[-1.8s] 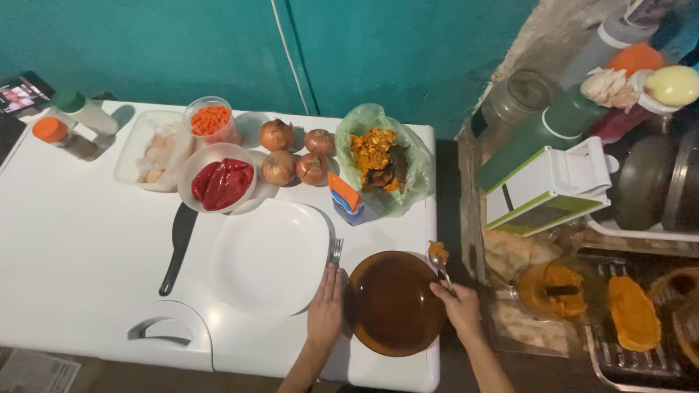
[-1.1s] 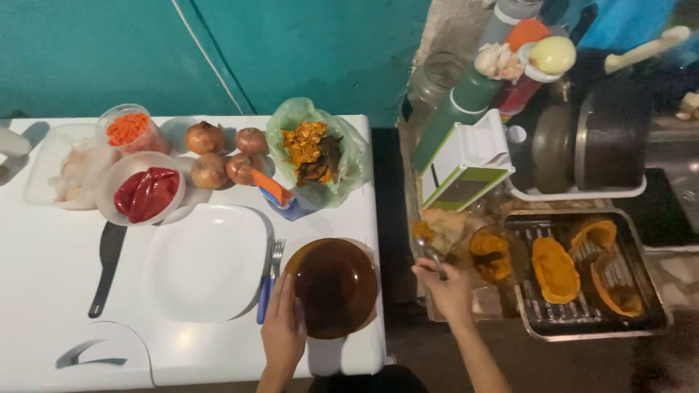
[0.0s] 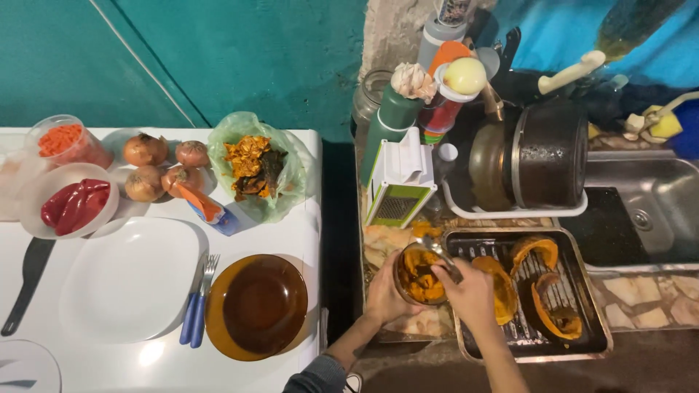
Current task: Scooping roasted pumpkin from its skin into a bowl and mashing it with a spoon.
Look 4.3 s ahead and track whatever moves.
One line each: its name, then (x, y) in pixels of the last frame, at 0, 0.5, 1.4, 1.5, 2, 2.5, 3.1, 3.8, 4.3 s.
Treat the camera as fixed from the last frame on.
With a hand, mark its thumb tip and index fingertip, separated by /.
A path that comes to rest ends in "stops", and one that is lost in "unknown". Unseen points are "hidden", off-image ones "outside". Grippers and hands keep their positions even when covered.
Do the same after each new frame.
metal spoon: (440, 253) (460, 250) (521, 267) (515, 267) (502, 276) (479, 278) (328, 298) (176, 313) (168, 333)
clear chopper bowl of pumpkin: (423, 274) (413, 271) (415, 269) (415, 269) (416, 272) (417, 273) (290, 317) (143, 337) (147, 326)
black chopper blade: hidden (435, 262) (494, 286) (499, 288) (480, 289) (480, 293) stops
left hand: (425, 307)/(397, 247) (416, 307)/(385, 245) (405, 323)/(370, 259) (406, 321)/(371, 259) (414, 316)/(386, 245) (410, 308)/(389, 245) (300, 373)/(246, 280) (154, 338)/(100, 313) (160, 326)/(98, 304)
right hand: (434, 267)/(440, 261) (453, 265)/(455, 263) (514, 279)/(518, 282) (509, 279)/(513, 280) (491, 286)/(500, 286) (497, 303)/(495, 292) (348, 321)/(339, 310) (202, 335)/(192, 316) (183, 344)/(182, 332)

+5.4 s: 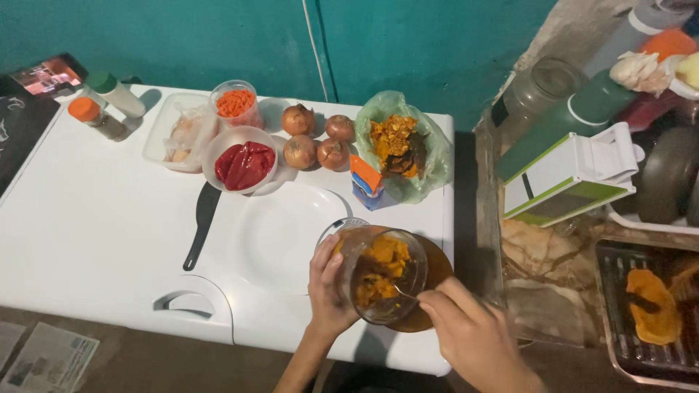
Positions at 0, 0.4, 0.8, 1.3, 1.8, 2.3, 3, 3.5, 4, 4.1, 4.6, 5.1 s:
metal spoon: (402, 293) (402, 297) (395, 298) (394, 284) (392, 276) (379, 272) (359, 294) (388, 268) (385, 275) (397, 270) (395, 278) (395, 280)
clear chopper bowl of pumpkin: (378, 273) (380, 276) (382, 276) (372, 273) (375, 271) (371, 269) (360, 271) (366, 276) (379, 268) stops
left hand: (379, 285)/(341, 253) (372, 283)/(345, 258) (371, 288)/(345, 261) (377, 288)/(336, 259) (371, 284)/(337, 256) (375, 286)/(333, 250) (370, 292)/(315, 251) (374, 297)/(331, 251) (384, 286)/(344, 247) (382, 287)/(342, 247) stops
right hand: (425, 308)/(424, 298) (433, 316)/(421, 305) (423, 314)/(414, 305) (422, 304)/(420, 302) (419, 303)/(417, 296) (392, 279)/(400, 280) (378, 304)/(387, 302) (413, 271)/(409, 263) (404, 274)/(411, 292) (411, 273)/(420, 288) (422, 307)/(417, 300) (422, 306)/(419, 296)

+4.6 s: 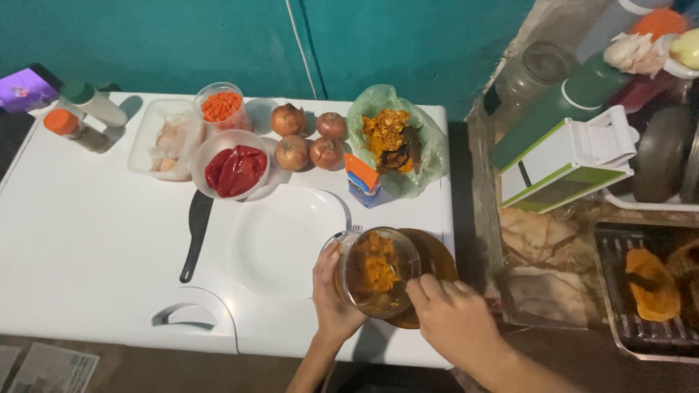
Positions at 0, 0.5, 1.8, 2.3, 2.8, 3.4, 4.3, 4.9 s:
metal spoon: (398, 278) (398, 280) (407, 273) (409, 286) (406, 253) (395, 261) (397, 263) (397, 272)
right hand: (428, 306)/(422, 299) (428, 305)/(424, 295) (438, 295)/(434, 286) (443, 316)/(432, 298) (433, 277)/(427, 267) (428, 290)/(417, 274) (410, 267)/(421, 276) (417, 274)/(420, 266)

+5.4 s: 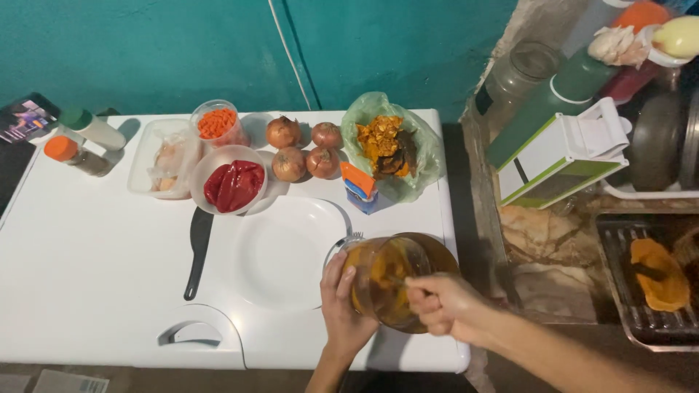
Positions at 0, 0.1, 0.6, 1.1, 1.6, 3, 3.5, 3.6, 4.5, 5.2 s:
metal spoon: (399, 282) (407, 284) (413, 271) (407, 280) (403, 308) (432, 290) (439, 290) (437, 291) (423, 304) (437, 291)
clear chopper bowl of pumpkin: (383, 281) (387, 278) (388, 284) (393, 274) (399, 268) (384, 267) (377, 274) (376, 275) (372, 272) (371, 268)
left hand: (378, 289)/(353, 265) (384, 291)/(353, 263) (372, 290)/(362, 263) (380, 293)/(387, 261) (379, 278)/(407, 258) (365, 293)/(395, 240) (360, 310)/(367, 245) (361, 309)/(362, 247) (363, 310)/(347, 248) (363, 306)/(346, 245)
right hand: (418, 297)/(437, 320) (421, 287)/(439, 311) (429, 282)/(438, 279) (416, 288)/(421, 288) (411, 316)/(416, 323) (437, 305)/(445, 316) (447, 303)/(453, 311) (444, 304)/(452, 314) (431, 319)/(439, 323) (447, 305)/(455, 311)

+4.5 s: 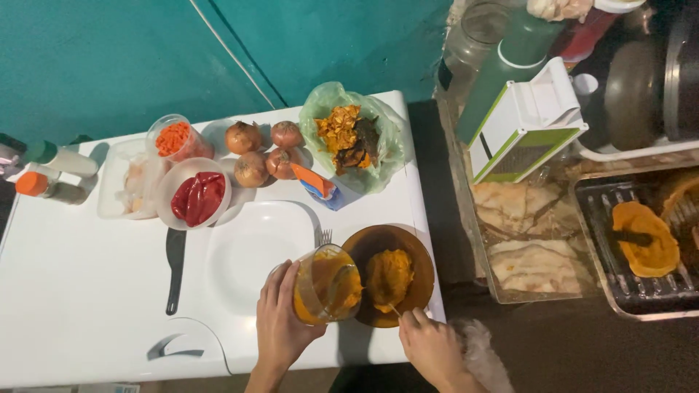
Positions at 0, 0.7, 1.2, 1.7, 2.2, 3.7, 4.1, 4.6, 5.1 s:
metal spoon: (392, 308) (406, 293) (411, 284) (407, 289) (415, 287) (397, 283) (404, 283) stops
clear chopper bowl of pumpkin: (325, 285) (323, 282) (321, 284) (320, 281) (317, 283) (309, 291) (309, 290) (314, 287) (312, 293)
left hand: (321, 324)/(294, 264) (320, 320)/(292, 262) (319, 319)/(287, 263) (318, 319)/(285, 264) (318, 315)/(280, 262) (315, 325)/(271, 271) stops
right hand: (401, 323)/(410, 326) (417, 306)/(426, 312) (423, 299)/(432, 302) (421, 304)/(425, 303) (430, 307)/(426, 286) (410, 295)/(404, 284) (415, 293)/(410, 281) (420, 289)/(416, 278) (424, 292)/(419, 279)

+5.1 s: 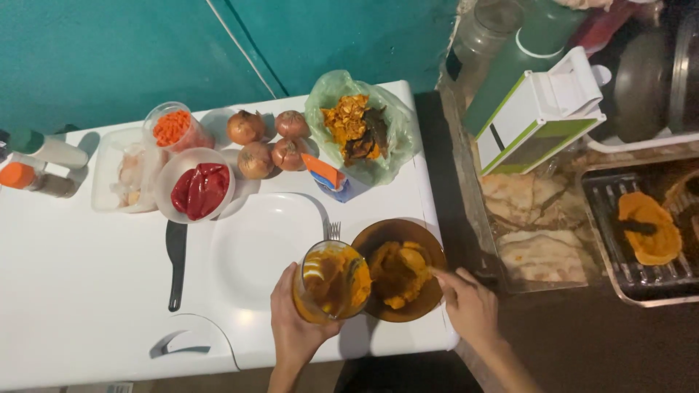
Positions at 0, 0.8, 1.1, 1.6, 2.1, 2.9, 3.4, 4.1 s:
metal spoon: (424, 267) (417, 269) (419, 268) (423, 254) (366, 287) (348, 297) (342, 298) (355, 278)
clear chopper bowl of pumpkin: (332, 282) (334, 278) (332, 279) (333, 279) (346, 283) (335, 274) stops
left hand: (342, 314)/(291, 264) (343, 314)/(291, 265) (341, 314)/(291, 265) (338, 316)/(292, 262) (346, 300)/(310, 262) (337, 280)/(281, 267) (341, 281)/(283, 269) (341, 282)/(288, 273)
right hand: (442, 280)/(436, 267) (443, 302)/(426, 273) (443, 290)/(426, 266) (445, 277)/(434, 254) (395, 308)/(380, 293) (384, 318)/(361, 296) (382, 322)/(358, 299) (396, 310)/(374, 283)

